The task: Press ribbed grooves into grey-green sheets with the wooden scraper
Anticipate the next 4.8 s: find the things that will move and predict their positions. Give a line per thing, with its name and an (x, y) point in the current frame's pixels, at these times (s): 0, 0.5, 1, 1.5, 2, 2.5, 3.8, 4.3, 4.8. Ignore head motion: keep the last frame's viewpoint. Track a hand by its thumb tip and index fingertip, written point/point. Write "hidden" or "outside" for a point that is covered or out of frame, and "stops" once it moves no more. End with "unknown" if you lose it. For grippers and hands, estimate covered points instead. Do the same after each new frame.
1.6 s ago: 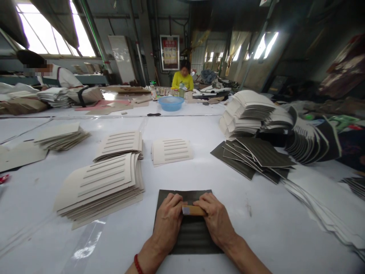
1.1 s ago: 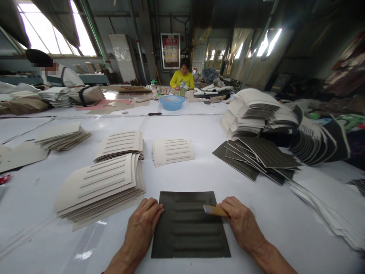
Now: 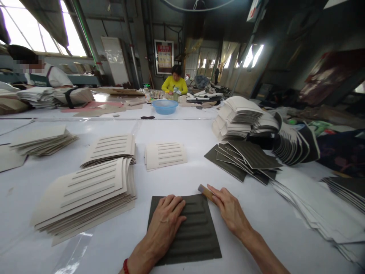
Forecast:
wooden scraper: (207, 193) (211, 209) (238, 266) (217, 219) (192, 199) (177, 189) (177, 186) (216, 248) (211, 243)
left hand: (183, 216)/(189, 203) (181, 212)/(188, 200) (181, 209)/(190, 200) (181, 214)/(196, 209) (186, 218)/(197, 212) (189, 222)/(199, 216) (191, 237)/(207, 227) (192, 236)/(192, 215) (193, 238)/(182, 203)
right hand: (215, 194)/(207, 187) (217, 218)/(208, 199) outside/(237, 252) (225, 225)/(215, 208) (200, 206)/(192, 193) (181, 194)/(173, 184) (181, 187)/(175, 180) (229, 265)/(213, 240) (222, 257)/(209, 233)

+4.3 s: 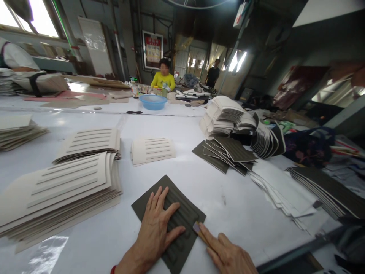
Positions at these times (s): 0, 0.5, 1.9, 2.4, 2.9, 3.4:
wooden scraper: (201, 234) (196, 230) (208, 220) (189, 195) (179, 192) (169, 190)
left hand: (179, 225)/(180, 205) (180, 227)/(170, 195) (179, 228)/(171, 197) (179, 226)/(172, 199) (177, 224)/(172, 200) (179, 224)/(169, 197)
right hand: (212, 247)/(199, 226) (206, 241)/(195, 221) (218, 225)/(206, 214) (199, 207)/(188, 194) unknown

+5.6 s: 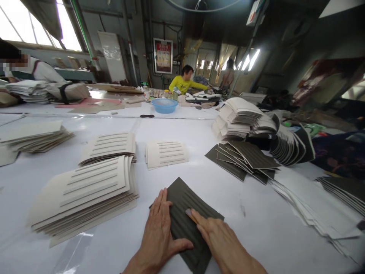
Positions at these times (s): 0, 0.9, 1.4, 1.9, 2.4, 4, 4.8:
wooden scraper: (193, 216) (208, 226) (193, 200) (187, 199) (181, 199) (181, 227) (194, 234)
grey-green sheet: (186, 222) (189, 223) (186, 220) (188, 219) (186, 220) (186, 214) (187, 217)
left hand: (189, 242)/(174, 199) (186, 242)/(171, 201) (187, 239)/(169, 201) (186, 244)/(171, 200) (182, 236)/(163, 197) (177, 233)/(164, 198) (179, 233)/(165, 199)
right hand: (196, 222)/(188, 208) (224, 233)/(202, 220) (201, 211)/(190, 197) unknown

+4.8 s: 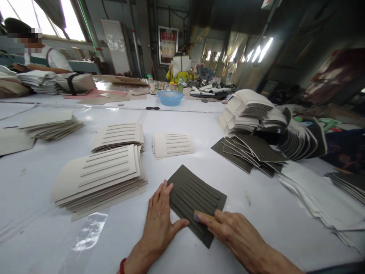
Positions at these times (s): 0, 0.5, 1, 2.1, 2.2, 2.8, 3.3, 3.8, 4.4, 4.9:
wooden scraper: (201, 218) (192, 196) (187, 226) (221, 197) (221, 198) (195, 189) (188, 171) (214, 193) (206, 189) (208, 186)
grey-green sheet: (194, 202) (194, 204) (195, 199) (198, 219) (198, 218) (197, 214) stops
left hand: (186, 217)/(174, 185) (187, 220)/(170, 184) (168, 200)/(173, 189) (186, 232)/(203, 226) (185, 231)/(204, 225) (181, 237)/(203, 224) (182, 235)/(203, 222) (180, 235)/(201, 223) (184, 232)/(203, 222) (187, 230)/(204, 222)
right hand: (215, 226)/(197, 213) (197, 207)/(187, 196) (192, 230)/(182, 214) (233, 202)/(220, 188) (233, 205)/(220, 190) (206, 193)/(193, 184) (199, 173)/(189, 164) (222, 198)/(210, 188) (213, 191)/(202, 183) (216, 190)/(206, 182)

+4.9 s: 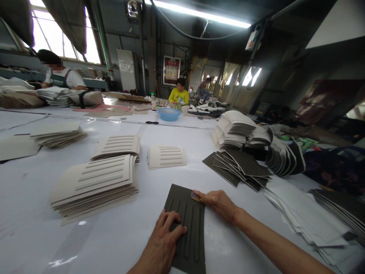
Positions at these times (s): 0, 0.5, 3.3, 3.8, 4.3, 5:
wooden scraper: (197, 197) (193, 227) hidden (256, 236) (246, 245) (224, 246)
grey-green sheet: (184, 226) (195, 218) (252, 165) stops
grey-green sheet: (343, 204) (343, 204) hidden (223, 253) (203, 230) (188, 226)
cream ribbed card: (167, 157) (167, 157) (190, 230) (187, 222) hidden hidden
left hand: (172, 239)/(189, 232) (168, 207)/(174, 205) (187, 240)/(195, 224) (207, 265)/(213, 230) (174, 217)/(162, 190) (168, 229)/(172, 219)
right hand: (205, 202)/(195, 194) (188, 242)/(190, 212) unknown

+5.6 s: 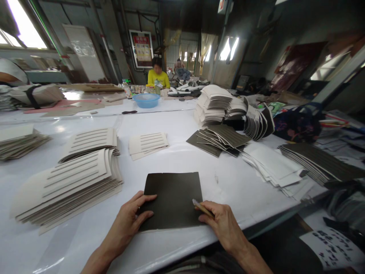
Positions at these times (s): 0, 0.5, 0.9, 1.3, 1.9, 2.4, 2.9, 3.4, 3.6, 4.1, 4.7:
wooden scraper: (202, 209) (201, 210) (202, 211) (202, 211) (200, 209) (203, 204) (210, 199) (205, 202) (204, 197) (207, 203) (205, 205)
left hand: (152, 208)/(157, 196) (151, 209)/(157, 196) (152, 214)/(157, 197) (151, 216)/(158, 200) (161, 223)/(174, 211) (173, 239)/(192, 219) (171, 242)/(191, 219) (169, 241)/(184, 227) (168, 241)/(181, 225) (172, 244)/(183, 230) (170, 240)/(193, 223)
right hand: (201, 216)/(194, 211) (201, 218)/(195, 215) (200, 218)/(194, 212) (200, 217)/(194, 212) (202, 217)/(196, 216) (204, 215)/(206, 217) (205, 213)/(207, 211) (206, 213)/(209, 212) (198, 210)/(202, 208) (206, 215)/(208, 213) (204, 214)/(209, 212)

